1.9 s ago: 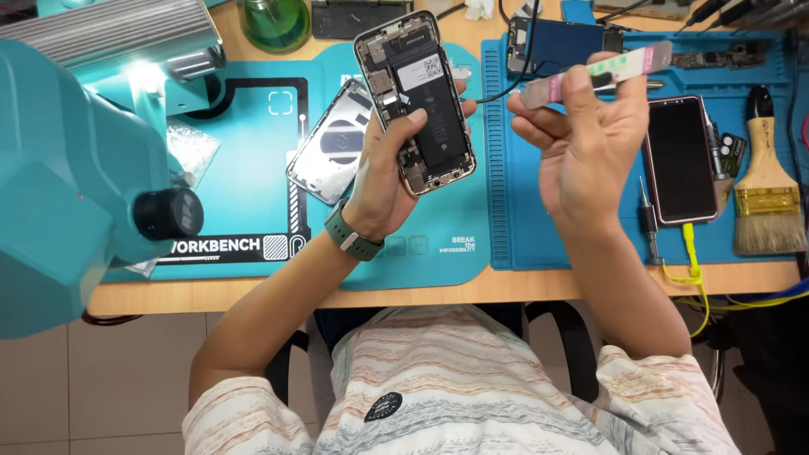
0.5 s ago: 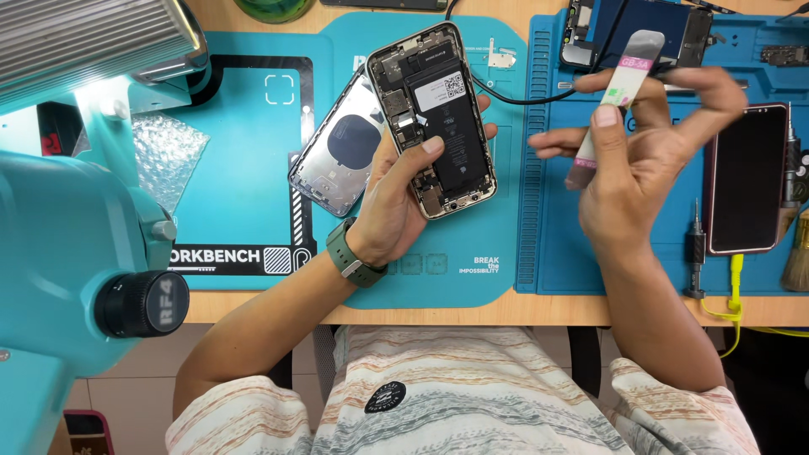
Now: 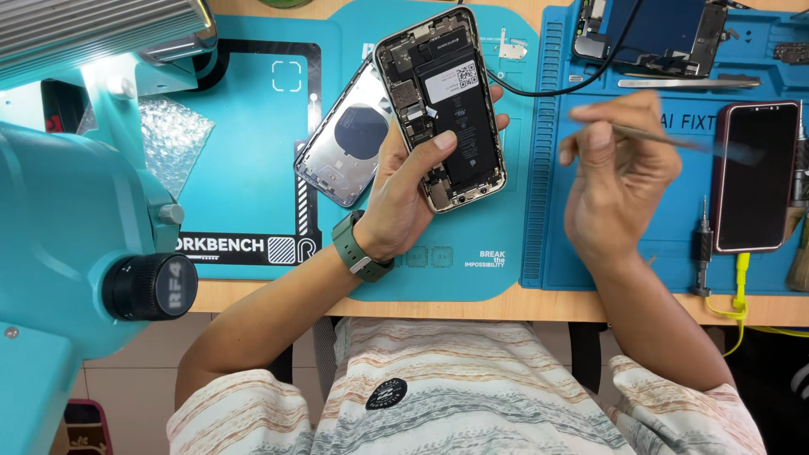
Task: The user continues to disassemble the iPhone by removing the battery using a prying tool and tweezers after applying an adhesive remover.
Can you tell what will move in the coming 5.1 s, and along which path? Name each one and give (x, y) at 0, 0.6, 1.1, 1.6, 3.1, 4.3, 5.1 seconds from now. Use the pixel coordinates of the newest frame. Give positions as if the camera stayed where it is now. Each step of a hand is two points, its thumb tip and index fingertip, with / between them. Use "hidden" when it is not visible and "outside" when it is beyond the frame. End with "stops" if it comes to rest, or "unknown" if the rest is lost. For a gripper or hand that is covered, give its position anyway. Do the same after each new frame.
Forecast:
opened iPhone chassis: (440, 109) (451, 120) (454, 121) (461, 123) (460, 129) (467, 144) (479, 155)
black phone battery: (461, 119) (471, 132) (474, 133) (480, 136) (486, 133) (796, 66) (640, 125)
flat metal pry tool with pink label: (664, 136) (590, 178) (581, 178) (574, 182) (605, 187) hidden (709, 145)
left hand: (454, 140)/(467, 85) (497, 164)/(486, 107) (492, 161)/(491, 107) (497, 169)/(499, 119) (482, 155)/(486, 100) (473, 163)/(494, 116) (432, 124)/(524, 123)
right hand: (598, 130)/(578, 126) (541, 154)/(562, 166) (532, 154)/(547, 164) (528, 155)/(543, 167) (591, 144)/(557, 129) outside (648, 163)/(704, 147)

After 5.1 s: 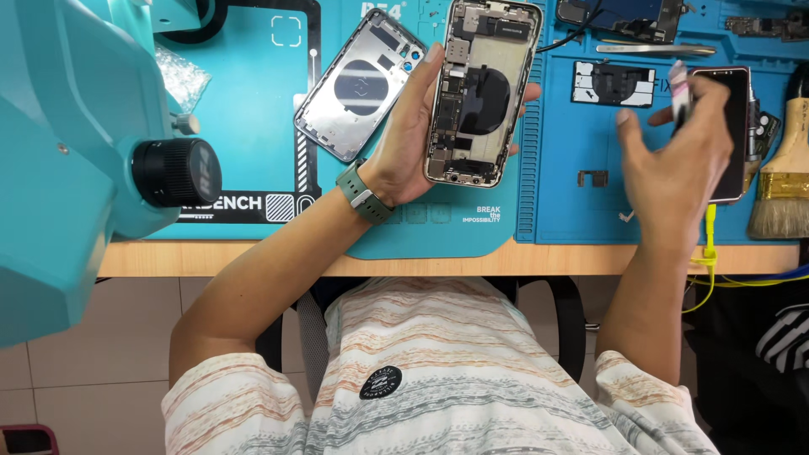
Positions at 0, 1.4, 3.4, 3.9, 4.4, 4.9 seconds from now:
opened iPhone chassis: (483, 94) (473, 202) stops
flat metal pry tool with pink label: (680, 95) (623, 126) stops
left hand: (442, 57)/(524, 64) (467, 245)/(503, 160) (470, 245)/(457, 187) (477, 238)/(458, 172) (469, 246)/(453, 183) (459, 243)/(437, 187)
right hand: (627, 119)/(677, 97) (528, 226)/(513, 205) unknown

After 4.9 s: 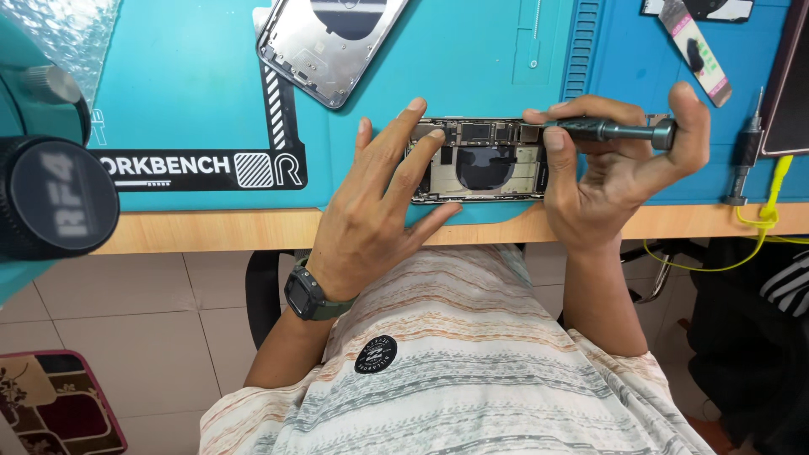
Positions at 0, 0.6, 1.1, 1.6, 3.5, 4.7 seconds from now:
dark precision screwdriver: (604, 130) (577, 130) (553, 135) (560, 122) (697, 97) (494, 125)
left hand: (467, 212)/(442, 143) (470, 211)/(431, 127) (469, 209)/(427, 125) (471, 209)/(440, 128) (501, 21)/(512, 10) (422, 122)/(446, 136)
right hand: (562, 128)/(667, 104) (553, 161)/(612, 106) (571, 130)/(566, 117) (568, 145)/(578, 116) (707, 111)/outside (506, 131)/(522, 99)

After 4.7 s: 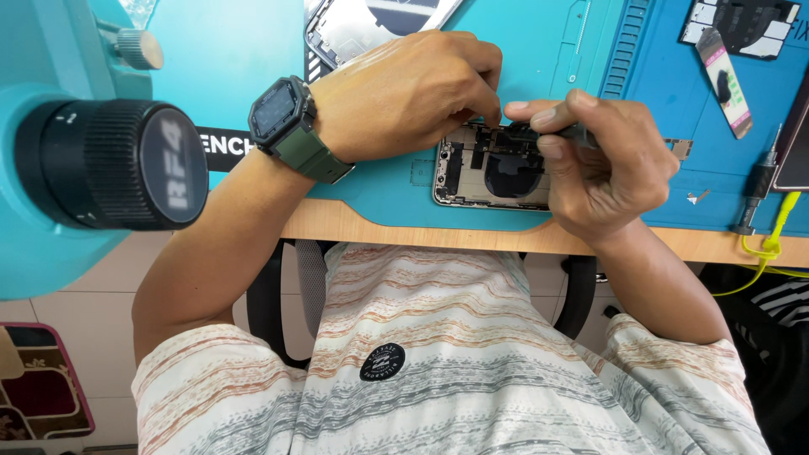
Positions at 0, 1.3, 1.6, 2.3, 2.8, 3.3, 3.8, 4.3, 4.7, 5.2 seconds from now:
dark precision screwdriver: (546, 130) (529, 136) (533, 144) (578, 132) (799, 77) (781, 90) (564, 160) (549, 156) (529, 156) (519, 161)
left hand: (463, 120)/(484, 137) (496, 140)/(481, 129) (494, 146)/(487, 135) (504, 127)/(491, 129) (528, 118)/(496, 129) (567, 7)/(564, 29) (492, 123)/(485, 141) (486, 119)/(475, 148) (494, 113)/(469, 129) (492, 140)/(465, 136)
right hand: (556, 138)/(581, 107) (532, 188)/(537, 152) (538, 166)/(541, 166) (609, 141)/(625, 134) outside outside (584, 159)/(600, 142) (570, 154)/(577, 136) (551, 165)/(532, 151) (526, 198)/(525, 164)

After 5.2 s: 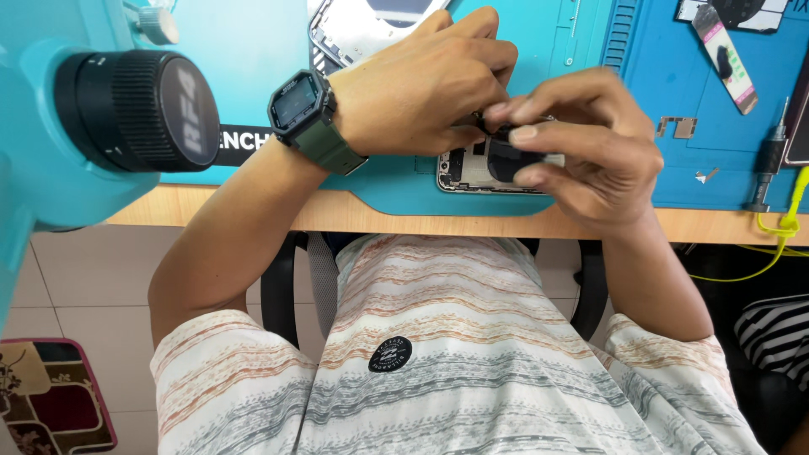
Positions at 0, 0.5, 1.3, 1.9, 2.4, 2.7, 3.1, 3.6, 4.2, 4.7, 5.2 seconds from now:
dark precision screwdriver: (512, 136) (532, 146) (736, 117) (731, 119) (751, 129) (692, 107) (668, 103) stops
left hand: (490, 128)/(464, 125) (494, 131)/(466, 139) outside/(537, 29) outside/(539, 31) unknown
right hand: (523, 176)/(521, 143) (543, 140)/(555, 153) (773, 141)/outside (766, 135)/(808, 119) (776, 139)/outside (691, 100)/(715, 78) (620, 114)/(630, 109) (498, 136)/(515, 130) (498, 134)/(513, 128) (500, 136)/(511, 128) (593, 110)/(618, 100)

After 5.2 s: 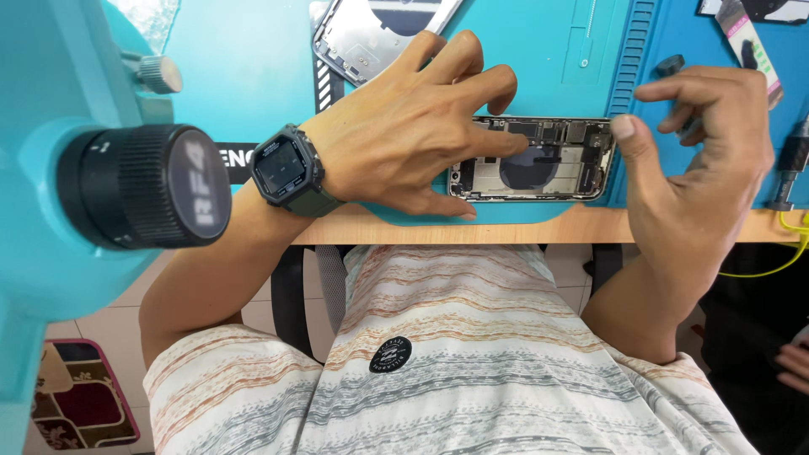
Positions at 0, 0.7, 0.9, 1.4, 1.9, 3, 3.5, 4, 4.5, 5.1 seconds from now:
left hand: (474, 221)/(511, 150) (473, 199)/(484, 143) (470, 200)/(477, 148) (471, 195)/(477, 143) (475, 190)/(498, 142) (502, 152)/(499, 115) (499, 133)/(476, 110) (495, 133)/(478, 109) (506, 136)/(492, 118) (525, 126)/(489, 134)
right hand: (614, 116)/(641, 104) (515, 130)/(526, 125) (514, 127)/(526, 124) (513, 127)/(525, 131) (518, 128)/(529, 121) (553, 139)/(556, 133) (524, 124)/(520, 127) (517, 129)/(527, 128) (522, 134)/(528, 128) (616, 131)/(639, 126)

